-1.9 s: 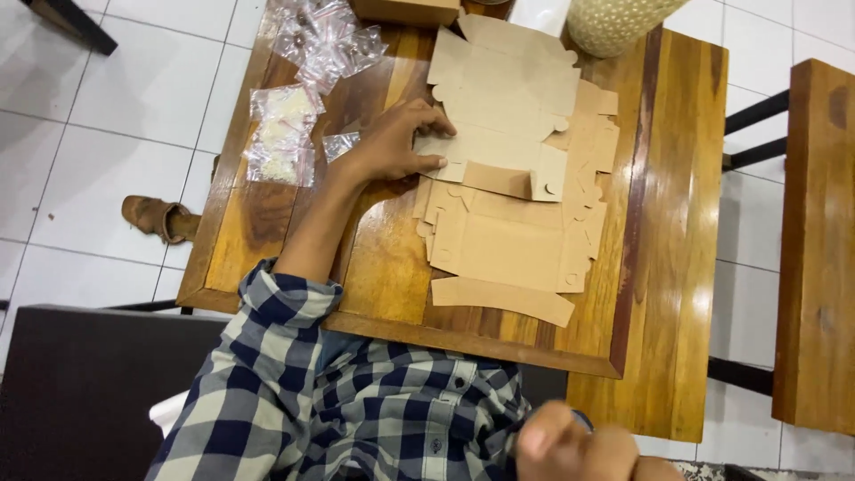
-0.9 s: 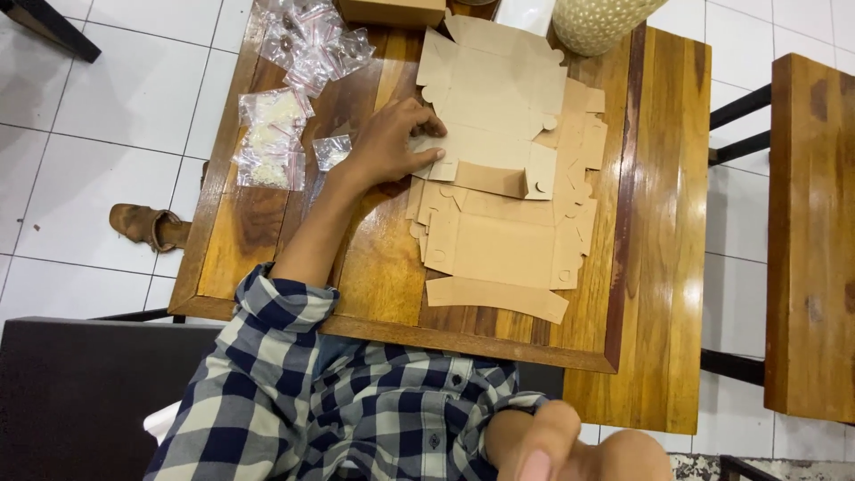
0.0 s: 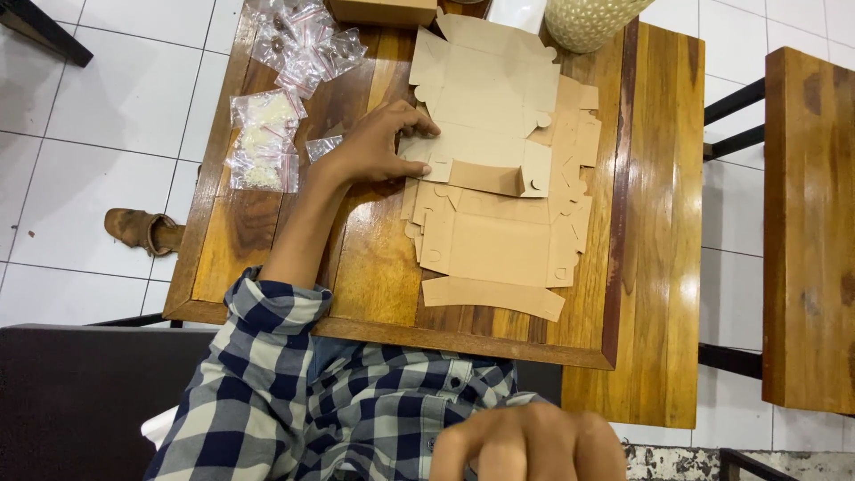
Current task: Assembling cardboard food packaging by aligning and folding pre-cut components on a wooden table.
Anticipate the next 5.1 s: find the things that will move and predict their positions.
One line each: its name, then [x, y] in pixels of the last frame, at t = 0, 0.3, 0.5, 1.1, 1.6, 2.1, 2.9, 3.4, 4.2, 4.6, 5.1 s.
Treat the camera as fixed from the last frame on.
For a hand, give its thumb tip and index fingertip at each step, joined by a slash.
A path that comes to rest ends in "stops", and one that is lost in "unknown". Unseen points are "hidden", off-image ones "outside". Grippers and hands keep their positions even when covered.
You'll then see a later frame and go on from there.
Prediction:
left hand: [426, 174]/[435, 137] [426, 179]/[436, 140] [425, 181]/[437, 141] [432, 161]/[436, 138] [428, 173]/[434, 138] [427, 170]/[435, 139] [418, 175]/[434, 157] [421, 169]/[433, 188] [467, 209]/[506, 164] [457, 205]/[517, 169] [468, 210]/[504, 189]

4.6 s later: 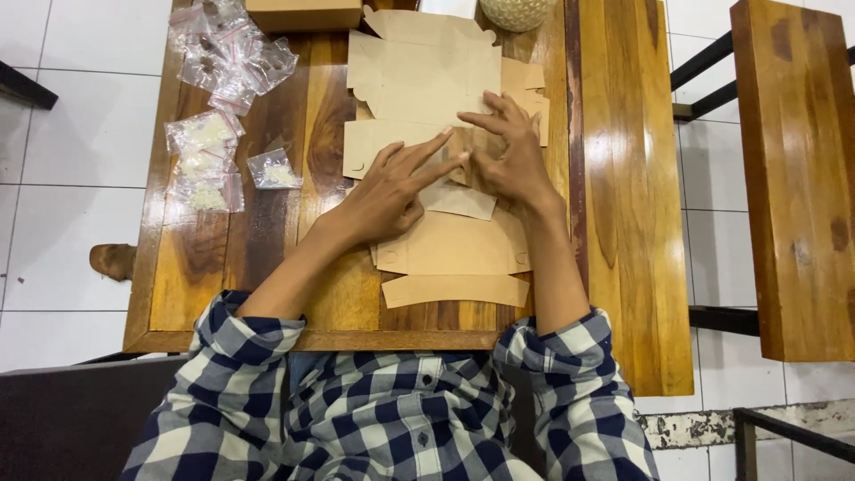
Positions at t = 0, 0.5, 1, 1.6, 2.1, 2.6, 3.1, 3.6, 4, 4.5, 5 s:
left hand: [411, 201]/[464, 158] [424, 205]/[456, 179] stops
right hand: [469, 150]/[460, 116] [462, 181]/[480, 102] [463, 158]/[490, 90] [466, 128]/[491, 92] [463, 165]/[495, 86] [464, 173]/[496, 86] [466, 126]/[487, 94] [463, 161]/[487, 90] [465, 180]/[488, 88] [463, 143]/[496, 83] [468, 127]/[498, 86]

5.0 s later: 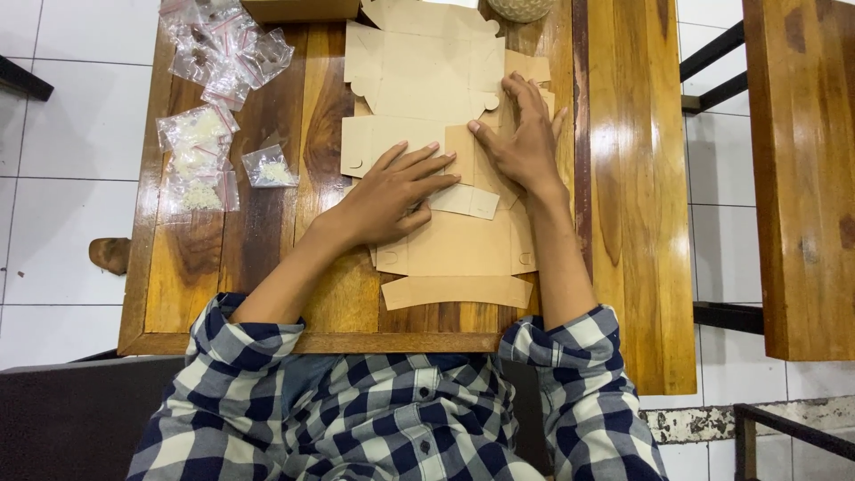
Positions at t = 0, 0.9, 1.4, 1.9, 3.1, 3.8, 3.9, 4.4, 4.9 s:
right hand: [470, 123]/[502, 81] [466, 163]/[497, 80] [468, 179]/[500, 80] [465, 148]/[510, 74] [466, 175]/[508, 78] [465, 137]/[512, 71] [465, 131]/[513, 70] [471, 122]/[508, 76] [468, 152]/[504, 78]

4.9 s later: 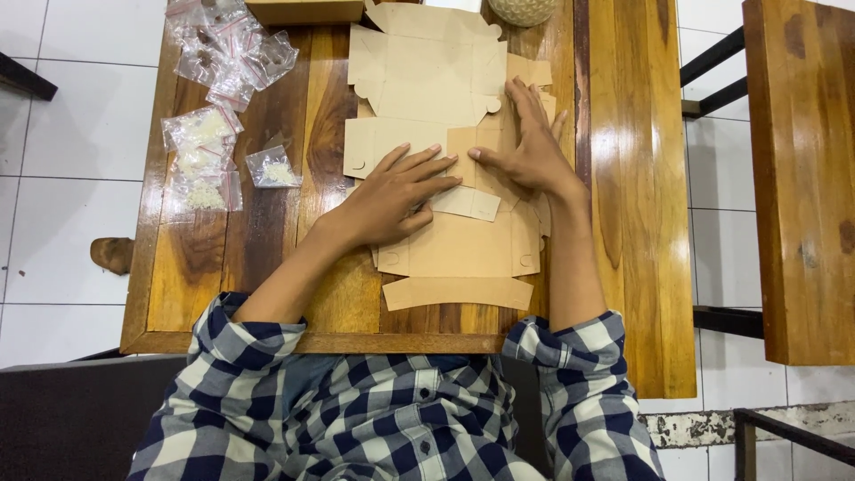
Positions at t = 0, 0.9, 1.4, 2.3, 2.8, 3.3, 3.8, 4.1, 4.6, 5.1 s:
left hand: [430, 209]/[460, 180] [431, 210]/[460, 181] [430, 210]/[460, 180] [365, 135]/[365, 102] [352, 123]/[348, 124] [384, 152]/[397, 131] [387, 165]/[390, 130] [384, 185]/[388, 128] [388, 182]/[387, 129] [381, 146]/[380, 125]
right hand: [469, 154]/[506, 81] [463, 162]/[503, 83] [469, 127]/[500, 86] [465, 172]/[496, 85] [447, 176]/[409, 127] [442, 164]/[416, 145] [414, 162]/[417, 144] stops

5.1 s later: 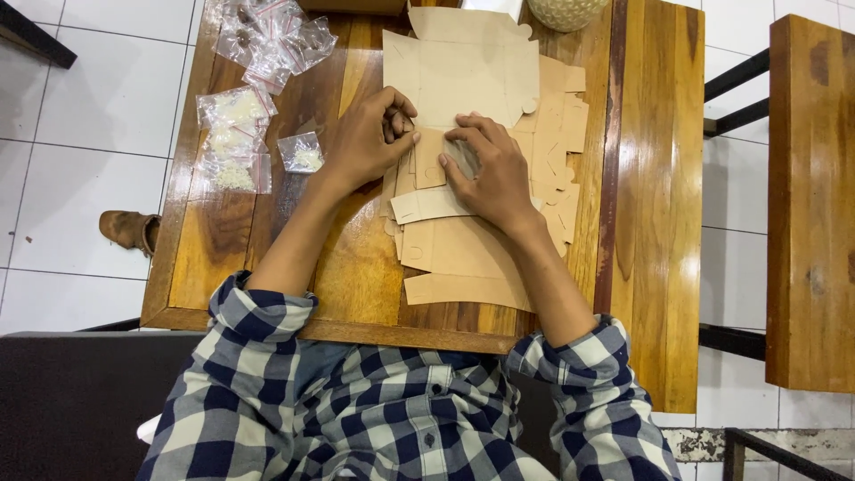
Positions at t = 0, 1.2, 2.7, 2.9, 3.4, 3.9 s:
left hand: [410, 139]/[412, 118] [412, 181]/[416, 124] [408, 166]/[415, 118] [408, 172]/[417, 120] [409, 183]/[418, 122] [418, 165]/[417, 121]

